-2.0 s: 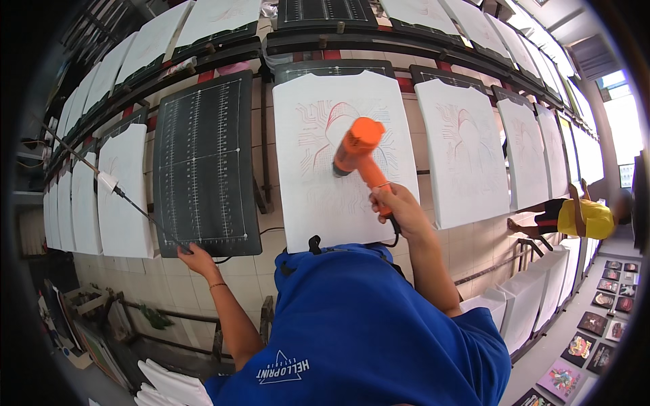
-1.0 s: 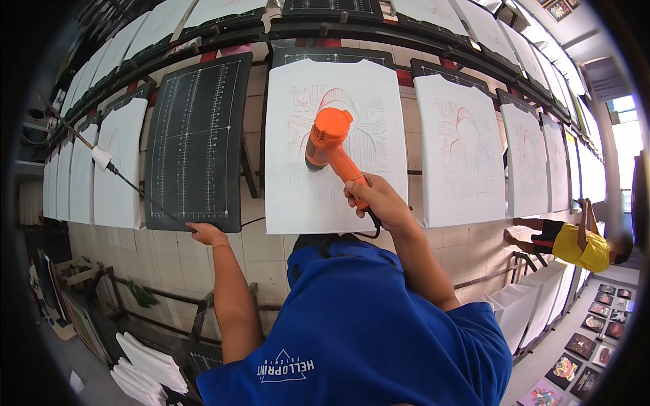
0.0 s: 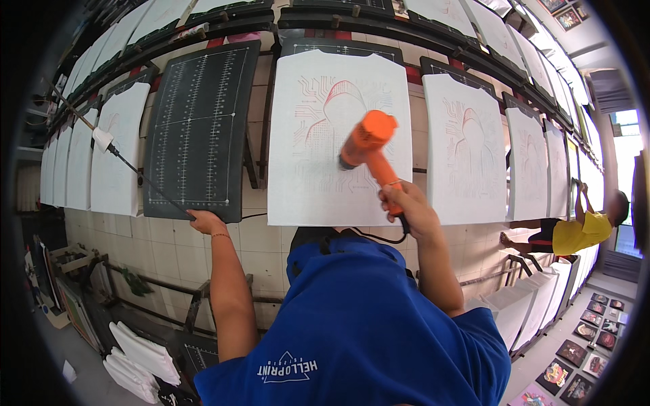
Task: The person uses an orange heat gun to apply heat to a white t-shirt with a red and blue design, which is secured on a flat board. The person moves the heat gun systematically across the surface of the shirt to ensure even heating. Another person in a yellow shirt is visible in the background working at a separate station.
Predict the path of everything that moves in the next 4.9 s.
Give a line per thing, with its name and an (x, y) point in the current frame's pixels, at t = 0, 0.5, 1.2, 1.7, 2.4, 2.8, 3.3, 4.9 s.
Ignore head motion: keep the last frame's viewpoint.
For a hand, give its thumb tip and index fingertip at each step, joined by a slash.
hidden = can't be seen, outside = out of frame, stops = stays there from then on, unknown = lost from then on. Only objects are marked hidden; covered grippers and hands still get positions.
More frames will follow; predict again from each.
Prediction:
orange heat gun: (370, 142) (383, 147) (417, 162) (408, 146) (403, 174) (393, 155) (374, 162) (346, 151)
right hand: (387, 187)/(384, 192) (393, 194)/(389, 195) (427, 205)/(423, 209) (414, 190)/(410, 193) (419, 221)/(416, 223) (406, 201)/(404, 205) (395, 210)/(394, 214) (362, 200)/(362, 205)

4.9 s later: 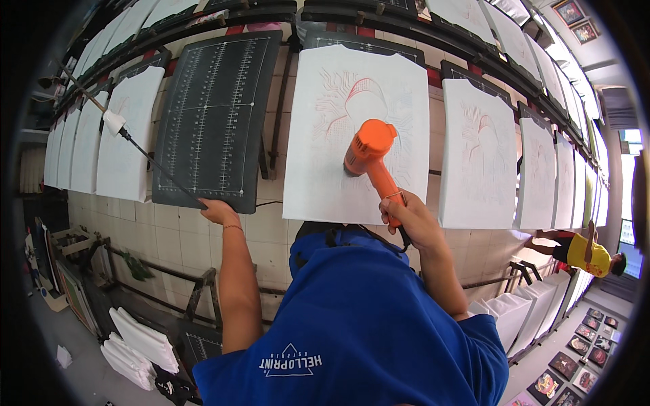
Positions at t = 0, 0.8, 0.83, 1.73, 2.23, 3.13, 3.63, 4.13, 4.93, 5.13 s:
orange heat gun: (370, 150) (309, 162) (310, 160) (404, 138) (488, 185) (547, 161) (539, 115) (529, 109) (532, 116) (524, 112)
black power cord with white plug: (170, 178) (168, 175) (167, 174) (159, 173) (161, 186) (452, 178) (326, 204) (287, 194) (294, 184) (291, 181)
left hand: (198, 199)/(206, 206) (200, 200)/(207, 208) (200, 198)/(207, 206) (193, 197)/(200, 207) (209, 208)/(212, 211) (486, 219)/(478, 227) (371, 229)/(370, 232) (320, 221)/(308, 226) (322, 218)/(322, 227) (319, 219)/(319, 229)
right hand: (383, 201)/(382, 205) (340, 204)/(342, 207) (339, 204)/(341, 208) (393, 189)/(388, 187) (478, 227)/(470, 223) (547, 195)/(535, 189) (539, 134)/(534, 139) (531, 132)/(527, 138) (534, 137)/(528, 142) (529, 137)/(522, 142)

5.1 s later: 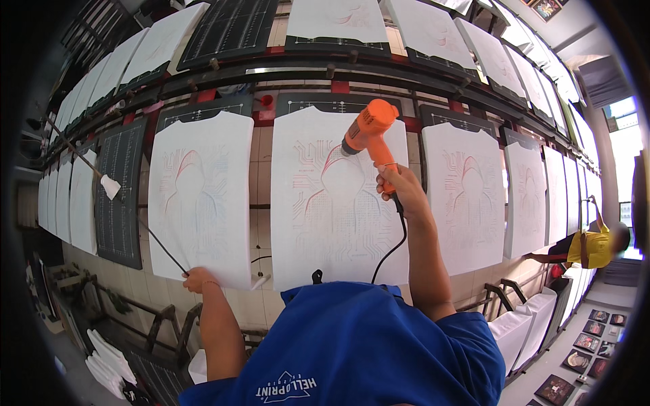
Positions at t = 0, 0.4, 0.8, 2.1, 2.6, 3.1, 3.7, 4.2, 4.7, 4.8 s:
orange heat gun: (371, 128) (418, 136) (389, 138) (397, 152) (395, 164) (414, 165) (404, 181) (378, 176) (398, 186) (365, 188)
right hand: (381, 165)/(379, 173) (417, 168)/(413, 173) (398, 176)/(392, 176) (406, 190)/(400, 190) (400, 204)/(397, 209) (414, 203)/(411, 207) (415, 222)/(410, 224) (387, 219)/(386, 223) (400, 227)/(397, 228) (376, 233)/(375, 236)

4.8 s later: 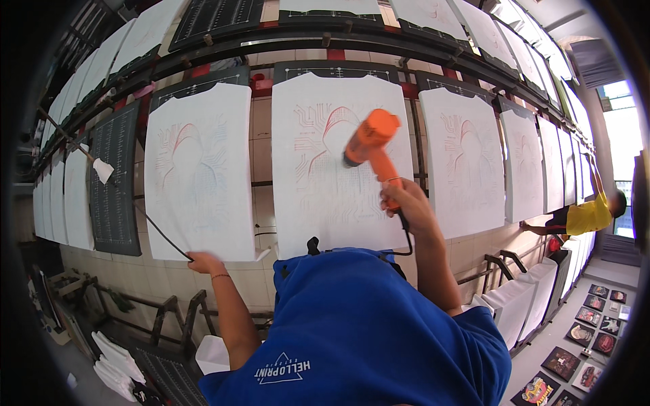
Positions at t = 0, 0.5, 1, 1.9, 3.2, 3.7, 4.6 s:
orange heat gun: (371, 140) (425, 150) (349, 155) (355, 163) (425, 176) (371, 180) (393, 190)
right hand: (385, 184)/(383, 189) (427, 187)/(423, 190) (367, 201)/(364, 205) (372, 209)/(370, 212) (427, 217)/(420, 213) (390, 226)/(387, 227) (409, 236)/(404, 235)

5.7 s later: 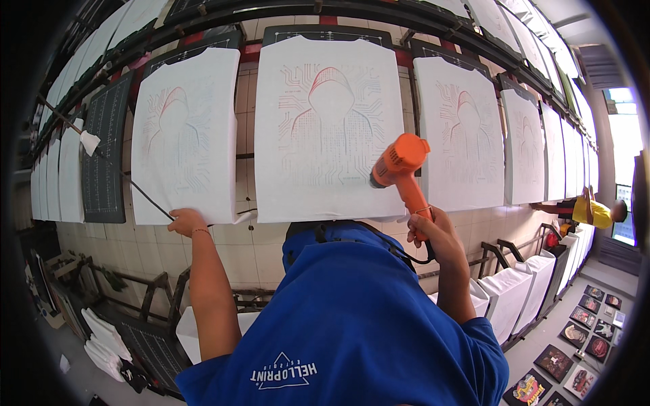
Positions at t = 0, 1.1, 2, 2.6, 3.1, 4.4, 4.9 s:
orange heat gun: (400, 163) (372, 157) (358, 161) (343, 155) (311, 163) (306, 140) (457, 168)
left hand: (171, 212)/(176, 224) (172, 212)/(176, 224) (172, 212)/(177, 223) (172, 212)/(176, 223) (173, 213)/(175, 224) (186, 207)/(177, 212) (201, 211)/(192, 214)
right hand: (413, 215)/(412, 218) (397, 206)/(397, 211) (385, 212)/(384, 214) (365, 208)/(366, 210) (343, 211)/(345, 213) (325, 195)/(320, 194) (454, 214)/(444, 206)

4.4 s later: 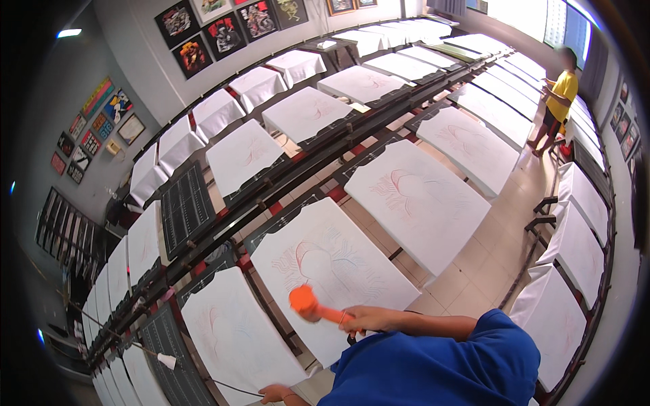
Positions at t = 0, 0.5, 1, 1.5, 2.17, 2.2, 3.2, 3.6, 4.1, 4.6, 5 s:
orange heat gun: (309, 306) (415, 239) (469, 187) (432, 136) (404, 133) (403, 134) (414, 132) (415, 129) (418, 136) (426, 135) (425, 146)
black power cord with white plug: (223, 385) (235, 389) (322, 318) (377, 278) (324, 342) stops
left hand: (269, 385)/(264, 391) (282, 382)/(276, 387) (364, 307)/(369, 307) (436, 259)/(438, 261) (374, 329)/(362, 335) (374, 329)/(362, 336) (373, 332)/(361, 341) (373, 332)/(361, 340) (371, 336)/(363, 349) stops
right hand: (341, 328)/(341, 328) (439, 268)/(431, 268) (490, 213)/(477, 215) (459, 148)/(453, 157) (422, 143)/(425, 149) (421, 143)/(424, 149) (431, 140)/(434, 147) (432, 141)/(434, 147) (438, 146)/(438, 152) (444, 145)/(446, 150) (446, 152)/(447, 158)

